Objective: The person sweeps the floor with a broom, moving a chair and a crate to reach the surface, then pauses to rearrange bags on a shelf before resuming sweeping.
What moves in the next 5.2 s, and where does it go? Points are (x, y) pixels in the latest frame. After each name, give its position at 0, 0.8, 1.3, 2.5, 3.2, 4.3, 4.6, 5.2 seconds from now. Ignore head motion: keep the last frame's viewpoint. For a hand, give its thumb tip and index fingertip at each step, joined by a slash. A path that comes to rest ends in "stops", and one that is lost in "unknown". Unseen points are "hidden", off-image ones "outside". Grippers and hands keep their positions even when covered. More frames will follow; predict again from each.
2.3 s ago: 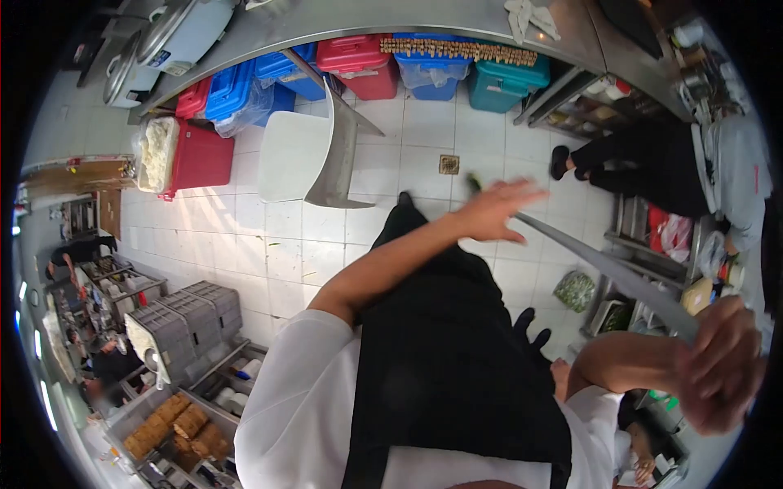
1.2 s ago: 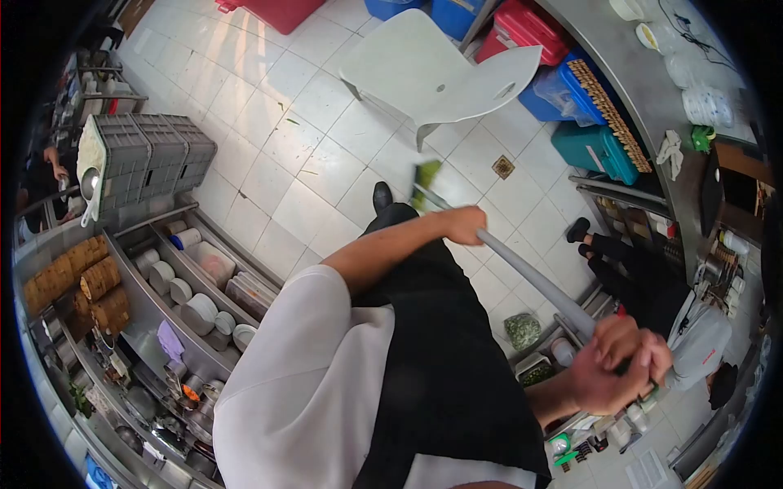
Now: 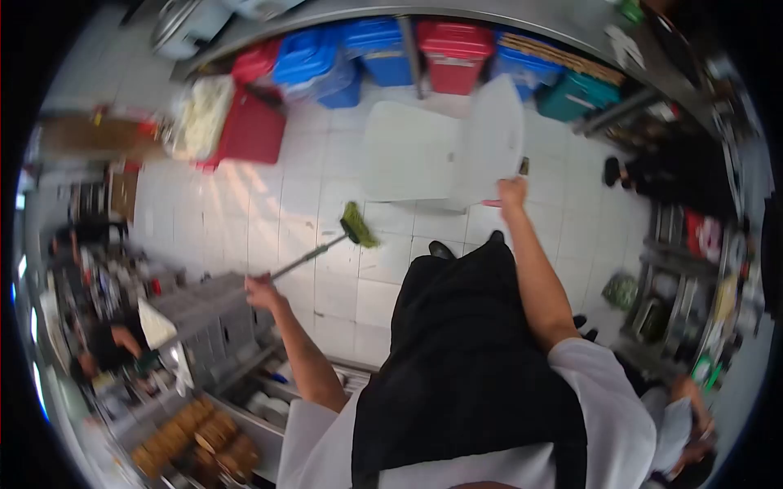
broom with grey handle and green bristles: (279, 274) (204, 171) (165, 58) (191, 32) (178, 25) outside stops
white plastic chair: (450, 149) (475, 128) (436, 114) (426, 119) (378, 74) hidden hidden hidden
left hand: (247, 275)/(256, 276) (211, 159)/(225, 170) (172, 47)/(174, 53) (198, 25)/(202, 31) (182, 8)/(176, 6) unknown
right hand: (501, 181)/(508, 175) (543, 145)/(549, 153) (499, 132)/(508, 130) (442, 158)/(450, 162) (403, 88)/(416, 93) unknown

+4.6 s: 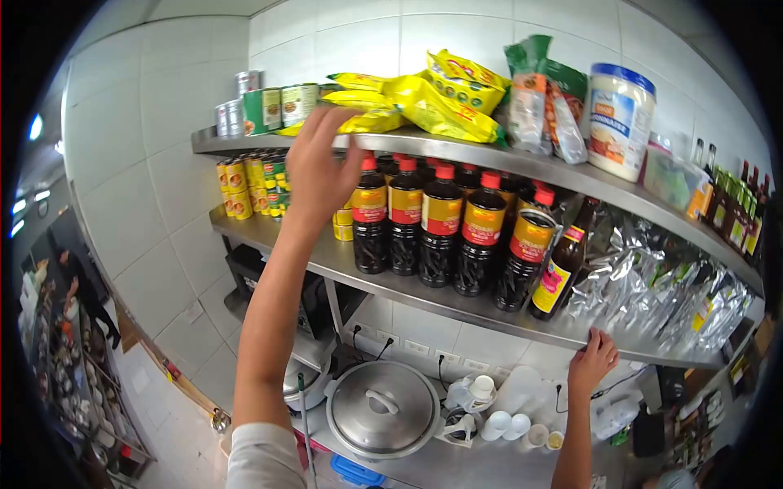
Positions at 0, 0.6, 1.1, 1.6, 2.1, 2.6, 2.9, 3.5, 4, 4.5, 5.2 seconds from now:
yellow food bag: (467, 81) (467, 81) (467, 81) (476, 84) (444, 73) (338, 82) (336, 91) (355, 98) (402, 90) stops
yellow food bag: (443, 112) (471, 114) (466, 123) (452, 121) stops
yellow food bag: hidden hidden hidden hidden hidden (459, 93) (459, 93) (459, 93) (459, 93) (459, 93) (474, 97)
left hand: (351, 139)/(357, 117) (464, 96)/(456, 90) (474, 123)/(460, 101) (445, 91)/(465, 73) (416, 34)/(419, 24) (316, 69)/(309, 65) (308, 92)/(309, 84) (351, 74)/(344, 79) (363, 76)/(361, 64) (438, 75)/(444, 59) (472, 92)/(473, 83)

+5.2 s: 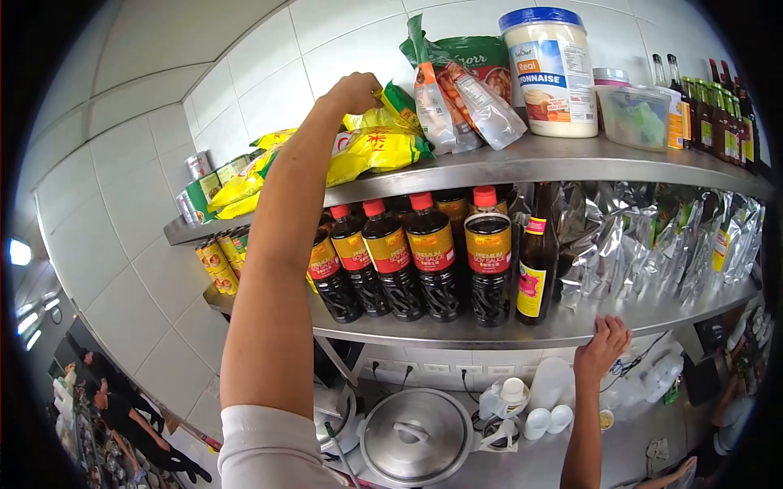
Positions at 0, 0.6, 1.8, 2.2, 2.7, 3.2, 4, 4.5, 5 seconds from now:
yellow food bag: (251, 177) (251, 177) (251, 177) (251, 177) (230, 202) (256, 175) (240, 191) (240, 191) hidden
left hand: (382, 109)/(382, 98) (354, 132)/(342, 137) (486, 25)/(442, 32) (492, 71)/(424, 51) (312, 150)/(303, 142) (258, 209)/(253, 153) (424, 154)/(408, 135) (355, 170)/(357, 134) unknown

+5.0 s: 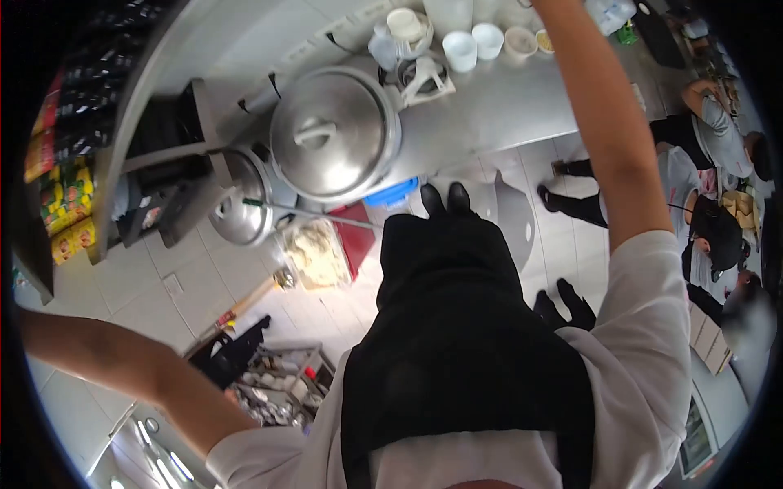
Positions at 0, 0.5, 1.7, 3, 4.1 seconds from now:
broom with grey handle and green bristles: (321, 215) (321, 215) (321, 215) (435, 292) (462, 322)

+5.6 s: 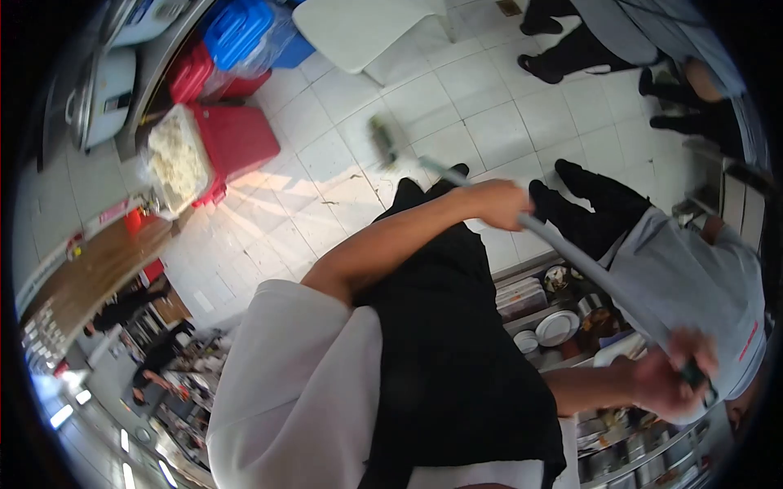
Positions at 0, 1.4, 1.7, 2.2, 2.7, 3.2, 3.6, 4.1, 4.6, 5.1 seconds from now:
broom with grey handle and green bristles: (514, 213) (201, 135) (186, 87) (179, 154) (320, 165) (299, 211) (347, 256) (360, 312) (512, 307) (405, 298)
left hand: (520, 226)/(516, 215) (242, 125)/(243, 114) (209, 80)/(207, 76) (173, 161)/(172, 161) (315, 172)/(310, 179) (301, 245)/(297, 264) (352, 263)/(352, 279) (360, 319)/(359, 318) (521, 290)/(521, 291) (419, 308)/(419, 308)
right hand: (703, 388)/(692, 378) (87, 85)/(92, 84) (62, 116)/(65, 117) unknown

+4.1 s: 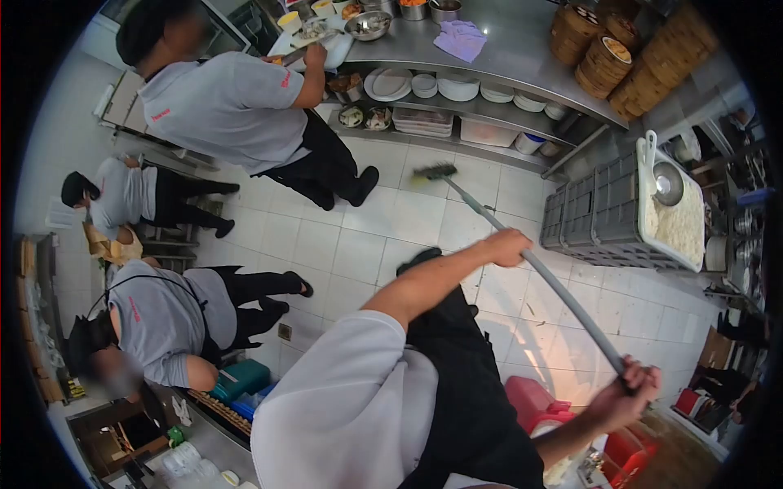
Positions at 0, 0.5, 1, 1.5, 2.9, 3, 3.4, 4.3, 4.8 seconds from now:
broom with grey handle and green bristles: (524, 252) (397, 144) (475, 171) (501, 162) (539, 336) (522, 318) (568, 361) (478, 402) (502, 407)
left hand: (517, 258)/(519, 256) (387, 163)/(388, 161) (473, 214)/(475, 213) (486, 196)/(493, 193) (503, 313)/(504, 310) (487, 300)/(489, 299) (544, 361)/(548, 359) (486, 397)/(490, 392) (495, 394)/(499, 392)
right hand: (649, 379)/(647, 372) (462, 171)/(453, 168) (543, 170)/(536, 184) (551, 196)/(535, 206) (559, 461)/(552, 462) (560, 429)/(556, 428) outside outside outside

